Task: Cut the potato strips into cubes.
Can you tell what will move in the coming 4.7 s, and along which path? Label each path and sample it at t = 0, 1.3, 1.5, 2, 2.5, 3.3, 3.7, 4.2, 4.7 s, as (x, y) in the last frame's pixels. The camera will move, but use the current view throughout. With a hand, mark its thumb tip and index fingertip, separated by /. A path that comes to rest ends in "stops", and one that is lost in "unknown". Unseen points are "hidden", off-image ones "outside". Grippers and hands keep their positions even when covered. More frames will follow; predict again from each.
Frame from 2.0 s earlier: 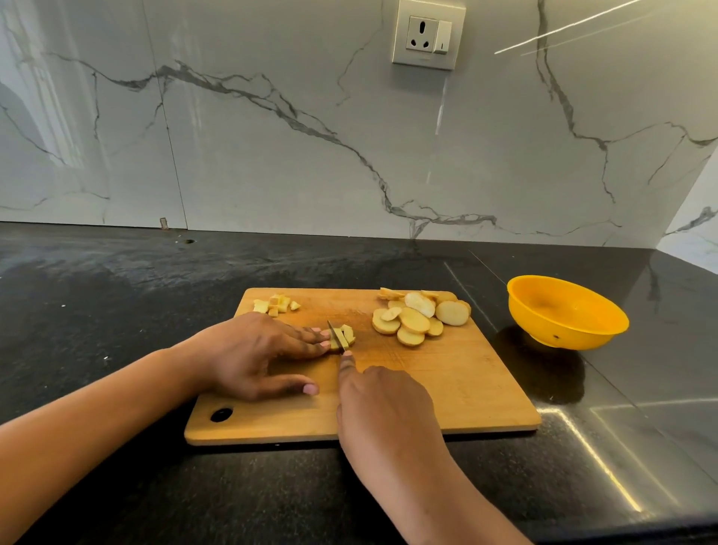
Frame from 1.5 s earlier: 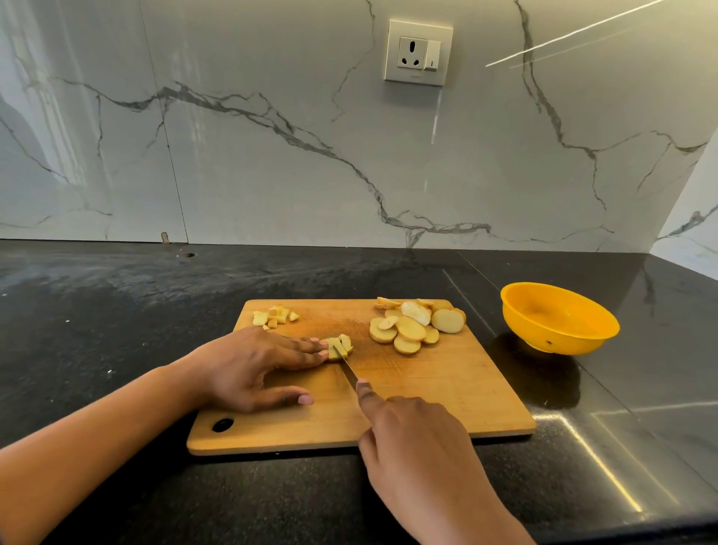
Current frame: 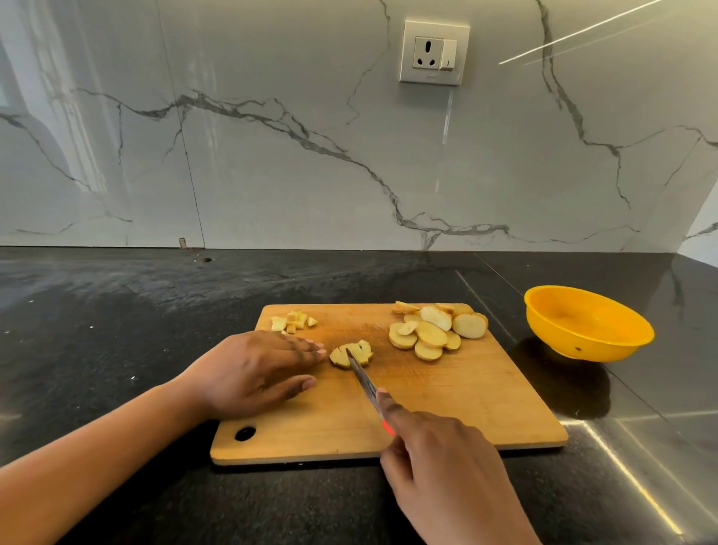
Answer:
red-handled knife: (374, 397) (357, 387) (371, 384) (387, 368) (414, 333) stops
bunch of potato strips: (351, 354) (351, 354) (351, 354) (351, 354) (351, 354) (351, 354) (356, 353) (306, 334) (314, 322)
left hand: (313, 375)/(331, 351) (320, 387)/(337, 365) (322, 381)/(334, 362) (325, 361)/(327, 348) (331, 337)/(331, 337) (321, 317)/(334, 308) (387, 368)/(388, 344) (312, 313)/(320, 303) (345, 329)/(346, 321)
right hand: (372, 413)/(366, 349) (358, 407)/(339, 353) (379, 391)/(350, 351) (401, 376)/(371, 347) (423, 348)/(404, 312) (419, 351)/(404, 316) stops

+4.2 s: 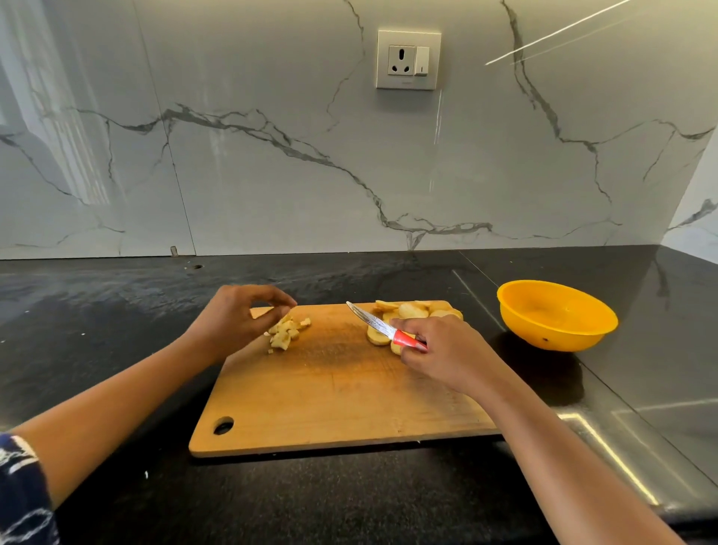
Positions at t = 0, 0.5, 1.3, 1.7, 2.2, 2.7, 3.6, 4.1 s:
red-handled knife: (388, 329) (387, 332) (417, 262) (422, 274) (417, 274) (389, 313) (401, 305) (418, 294)
round potato slice: hidden hidden hidden hidden (358, 330) (340, 359) (328, 350) (354, 354)
left hand: (291, 314)/(297, 304) (320, 328)/(325, 320) (357, 302)/(360, 284) (393, 306)/(389, 299) (359, 344)/(370, 311) (353, 376)/(358, 320) (343, 359)/(340, 335) (350, 326)/(359, 303)
right hand: (393, 340)/(381, 309) (392, 342)/(381, 311) (421, 272)/(425, 264) (422, 282)/(427, 279) (419, 284)/(423, 280) (394, 321)/(395, 318) (403, 317)/(405, 316) (419, 304)/(414, 310)

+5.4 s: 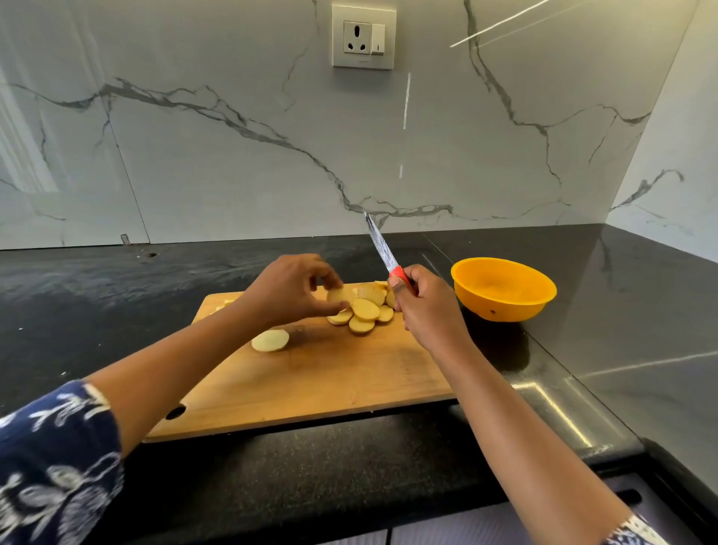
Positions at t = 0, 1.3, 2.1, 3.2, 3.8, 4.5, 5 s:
red-handled knife: (392, 264) (357, 320) (328, 337) (327, 334) (311, 334) (316, 340) (326, 339)
round potato slice: (270, 339) (298, 334) (305, 328) stops
left hand: (348, 304)/(342, 286) (292, 346)/(303, 327) (303, 332)/(311, 330) (304, 340)/(307, 334) (298, 344)/(302, 333) stops
right hand: (392, 272)/(389, 274) (355, 327)/(351, 304) (326, 343)/(317, 305) (325, 344)/(318, 292) (308, 336)/(301, 314) (314, 348)/(308, 311) (325, 338)/(319, 318)

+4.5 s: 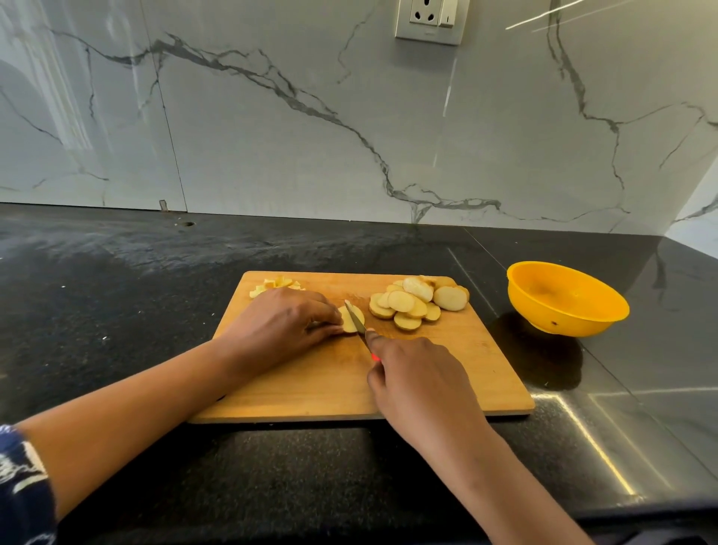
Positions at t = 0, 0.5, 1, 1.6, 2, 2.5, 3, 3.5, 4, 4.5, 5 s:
red-handled knife: (365, 335) (373, 334) (364, 332) (350, 326) (353, 323) (366, 354) (410, 288) (418, 294) (424, 295) (427, 294) (420, 299)
left hand: (338, 334)/(344, 322) (339, 334)/(344, 323) (340, 332)/(341, 321) (343, 324)/(345, 320) (344, 327)/(346, 322) (340, 333)/(343, 320) (326, 294)/(346, 273) (338, 287)/(353, 284) (343, 292)/(367, 291) (349, 304)/(374, 295) (363, 329)/(359, 310)
right hand: (364, 343)/(357, 302) (373, 333)/(365, 310) (362, 341)/(357, 298) (349, 345)/(345, 298) (357, 339)/(349, 295) (374, 374)/(360, 320) (413, 299)/(406, 258) (419, 305)/(418, 265) (424, 302)/(424, 263) (427, 302)/(427, 263) (418, 306)/(417, 267)

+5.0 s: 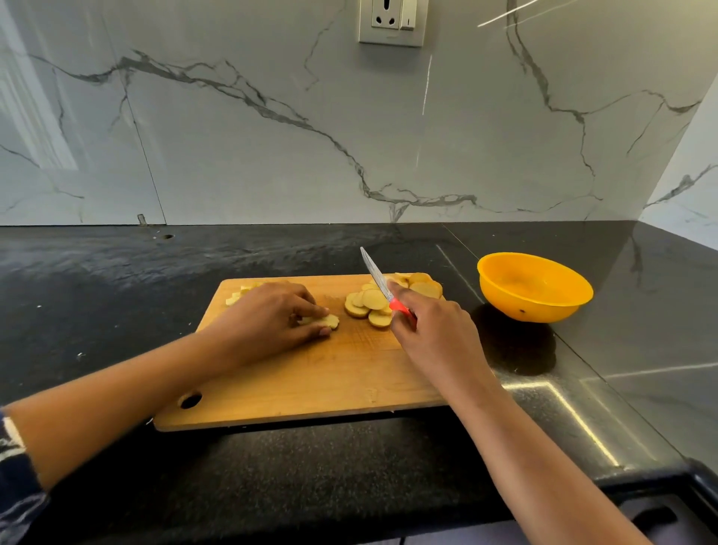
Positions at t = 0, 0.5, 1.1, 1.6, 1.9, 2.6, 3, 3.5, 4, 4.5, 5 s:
red-handled knife: (389, 296) (359, 340) (336, 331) (336, 337) (325, 322) (327, 335) (315, 324) (320, 338) (311, 328) (318, 348) (315, 340)
left hand: (334, 328)/(334, 310) (313, 332)/(308, 307) (310, 327)/(317, 309) (310, 328)/(314, 313) (311, 329)/(315, 318) (309, 323)/(306, 310) (308, 326)/(307, 314) (304, 323)/(303, 305) (304, 324)/(304, 312) (303, 327)/(304, 308) (297, 326)/(301, 307)
right hand: (388, 302)/(385, 265) (360, 346)/(354, 319) (343, 347)/(336, 303) (334, 341)/(332, 301) (327, 337)/(325, 322) (327, 342)/(322, 302) (319, 347)/(312, 327) (322, 346)/(318, 302) (315, 341)/(311, 306) (321, 355)/(313, 310) (314, 342)/(311, 296)

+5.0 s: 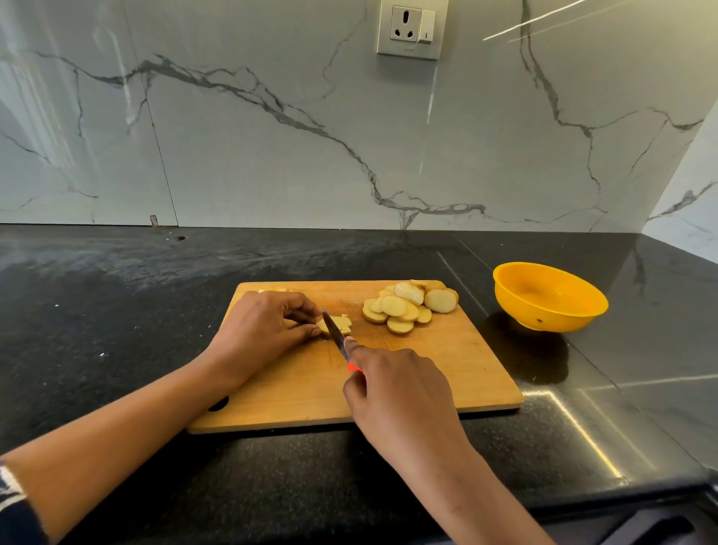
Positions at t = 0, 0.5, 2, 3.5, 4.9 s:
red-handled knife: (342, 345) (325, 328) (405, 334) (419, 314) (431, 284)
round potato slice: (334, 325) (336, 325) (335, 324) (299, 313) hidden
left hand: (318, 331)/(323, 312) (321, 330)/(318, 316) (291, 306)/(313, 291) (316, 300)/(321, 283) (395, 317)/(400, 293)
right hand: (342, 347)/(337, 302) (334, 346)/(323, 326) (417, 350)/(394, 319) (426, 332)/(417, 296) (436, 299)/(434, 266)

